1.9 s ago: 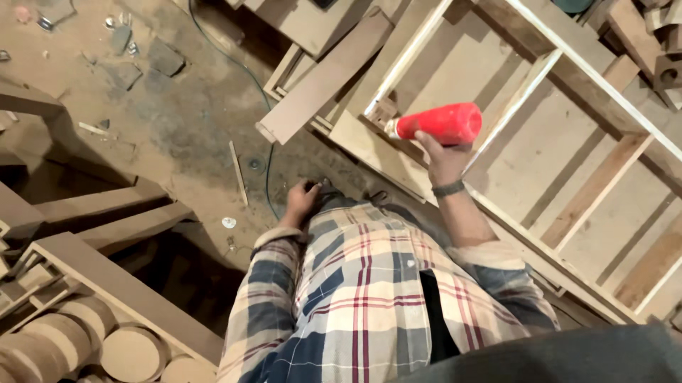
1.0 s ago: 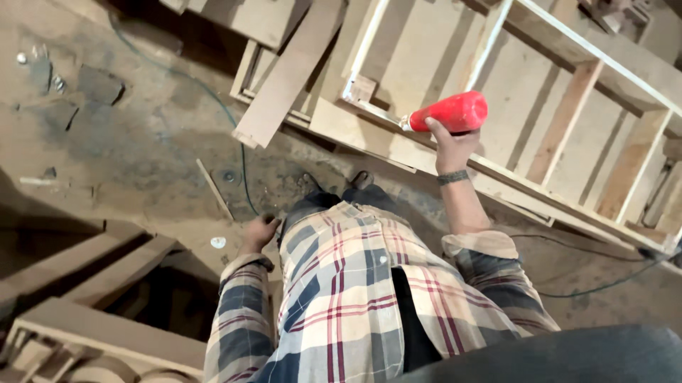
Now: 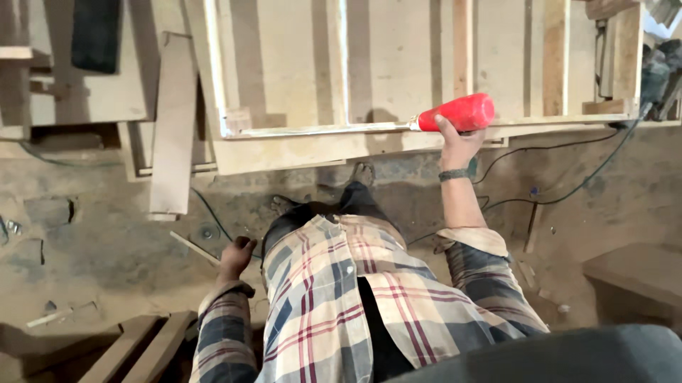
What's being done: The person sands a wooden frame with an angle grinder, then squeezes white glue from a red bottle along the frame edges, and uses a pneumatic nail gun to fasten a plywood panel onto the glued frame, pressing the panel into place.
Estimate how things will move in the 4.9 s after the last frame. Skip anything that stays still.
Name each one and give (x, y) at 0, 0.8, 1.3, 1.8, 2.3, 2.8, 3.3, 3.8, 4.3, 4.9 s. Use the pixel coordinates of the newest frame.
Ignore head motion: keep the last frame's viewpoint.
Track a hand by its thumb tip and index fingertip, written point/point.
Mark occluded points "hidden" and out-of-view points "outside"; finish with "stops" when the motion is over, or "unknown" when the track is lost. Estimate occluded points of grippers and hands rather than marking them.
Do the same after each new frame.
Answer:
red glue bottle: (456, 115) (527, 126) (576, 143) (557, 73) outside outside outside outside outside (669, 17)
left hand: (259, 235)/(251, 234) (301, 220)/(292, 219) (343, 212)/(334, 208) (352, 209)/(344, 208) (387, 230)/(375, 232) (386, 210)/(375, 211) (390, 207)/(381, 207) stops
right hand: (439, 117)/(466, 106) (513, 124)/(540, 118) (573, 142)/(579, 138) (551, 81)/(567, 65) outside outside outside outside outside (660, 11)/outside

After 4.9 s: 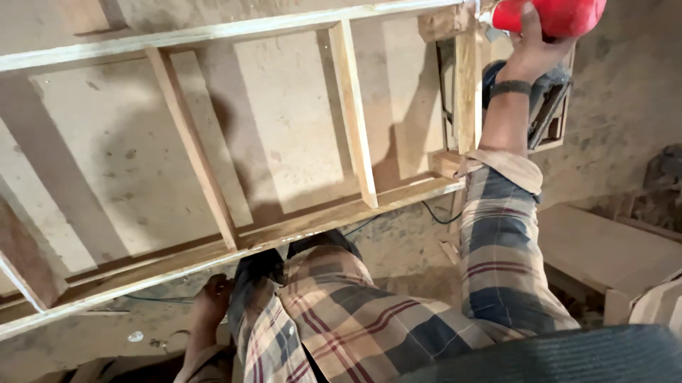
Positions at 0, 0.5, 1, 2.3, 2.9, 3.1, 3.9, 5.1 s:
red glue bottle: (546, 15) (538, 83) (532, 157) (388, 216) (464, 190) (487, 185) (513, 177) (356, 204)
left hand: (234, 279)/(226, 274) (228, 281)/(220, 273) (218, 286)/(211, 278) (233, 320)/(227, 314) (242, 301)/(234, 295) (247, 302)/(238, 295) (260, 293)/(251, 287) (308, 267)/(310, 261)
right hand: (530, 9)/(573, 6) (526, 77)/(564, 76) (521, 152)/(556, 153) (369, 225)/(387, 213) (448, 194)/(474, 183) (473, 185)/(502, 178) (499, 177)/(530, 170) (345, 221)/(353, 199)

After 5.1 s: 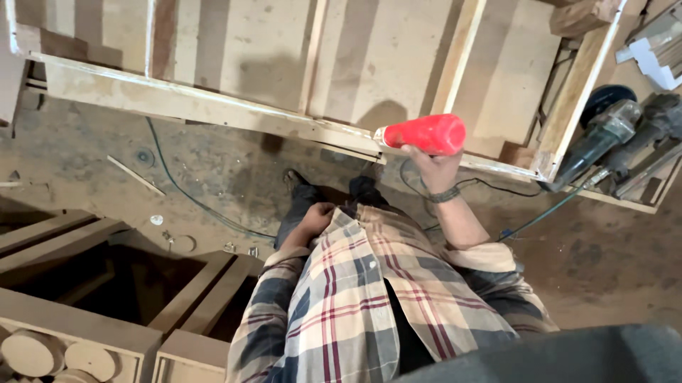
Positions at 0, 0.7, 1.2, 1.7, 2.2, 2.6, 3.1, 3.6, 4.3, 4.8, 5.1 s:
red glue bottle: (423, 135) (499, 156) outside outside (525, 72) (504, 141) (479, 44) outside outside (362, 49) (357, 76)
left hand: (340, 208)/(342, 206) (299, 213)/(295, 209) (292, 230)/(290, 224) (294, 247)/(290, 242) (292, 236)/(290, 232) (281, 242)/(280, 236) (263, 233)/(261, 230) (266, 230)/(264, 227) (267, 226)/(266, 224) (265, 248)/(265, 246) (258, 251)/(258, 246)
right hand: (406, 147)/(423, 130) (482, 158)/(513, 144) outside outside (512, 75)/(548, 59) (497, 142)/(521, 135) (468, 52)/(499, 30) outside outside (353, 51)/(372, 37) (349, 79)/(366, 64)

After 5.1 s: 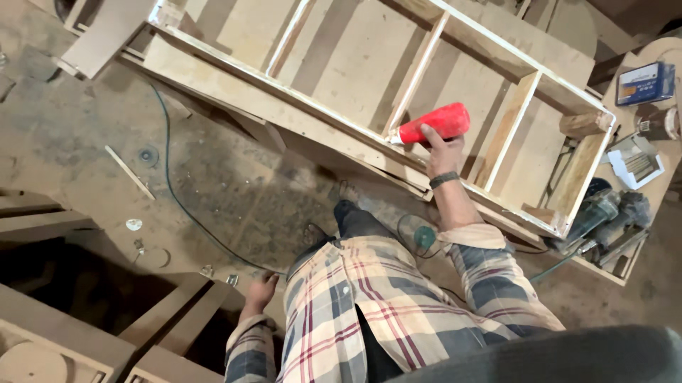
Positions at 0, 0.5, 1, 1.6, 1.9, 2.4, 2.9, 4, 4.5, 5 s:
red glue bottle: (432, 126) (426, 141) (302, 57) (188, 15) (225, 24) outside outside (422, 140) (636, 177) (603, 223)
left hand: (280, 270)/(277, 266) (305, 280)/(335, 240) (250, 245)/(312, 218) (17, 62)/(108, 70) outside/(33, 36) outside/(42, 3) (61, 29)/(63, 28) (226, 106)/(242, 104) (305, 199)/(305, 201) (283, 213)/(278, 213)
right hand: (427, 126)/(440, 119) (447, 137)/(431, 132) (324, 46)/(292, 61) (185, 46)/(212, 16) (218, 55)/(240, 29) outside outside (414, 147)/(433, 152) (627, 173)/(658, 199) unknown

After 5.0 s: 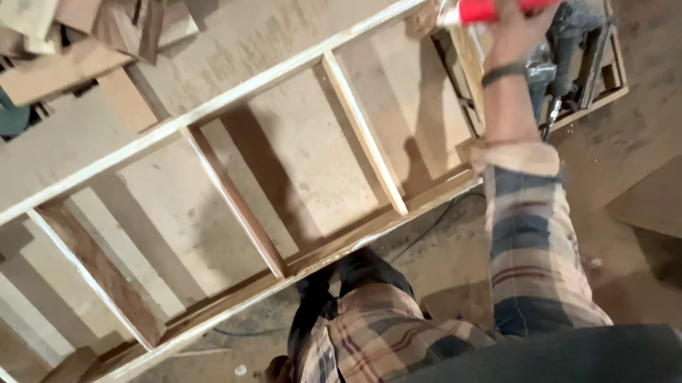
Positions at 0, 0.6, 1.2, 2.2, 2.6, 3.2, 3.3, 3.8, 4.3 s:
red glue bottle: (546, 108) (554, 171) (465, 174) outside outside outside hidden hidden hidden
left hand: (291, 339)/(289, 336) (279, 330)/(276, 325) (276, 333)/(273, 321) outside outside outside outside outside outside

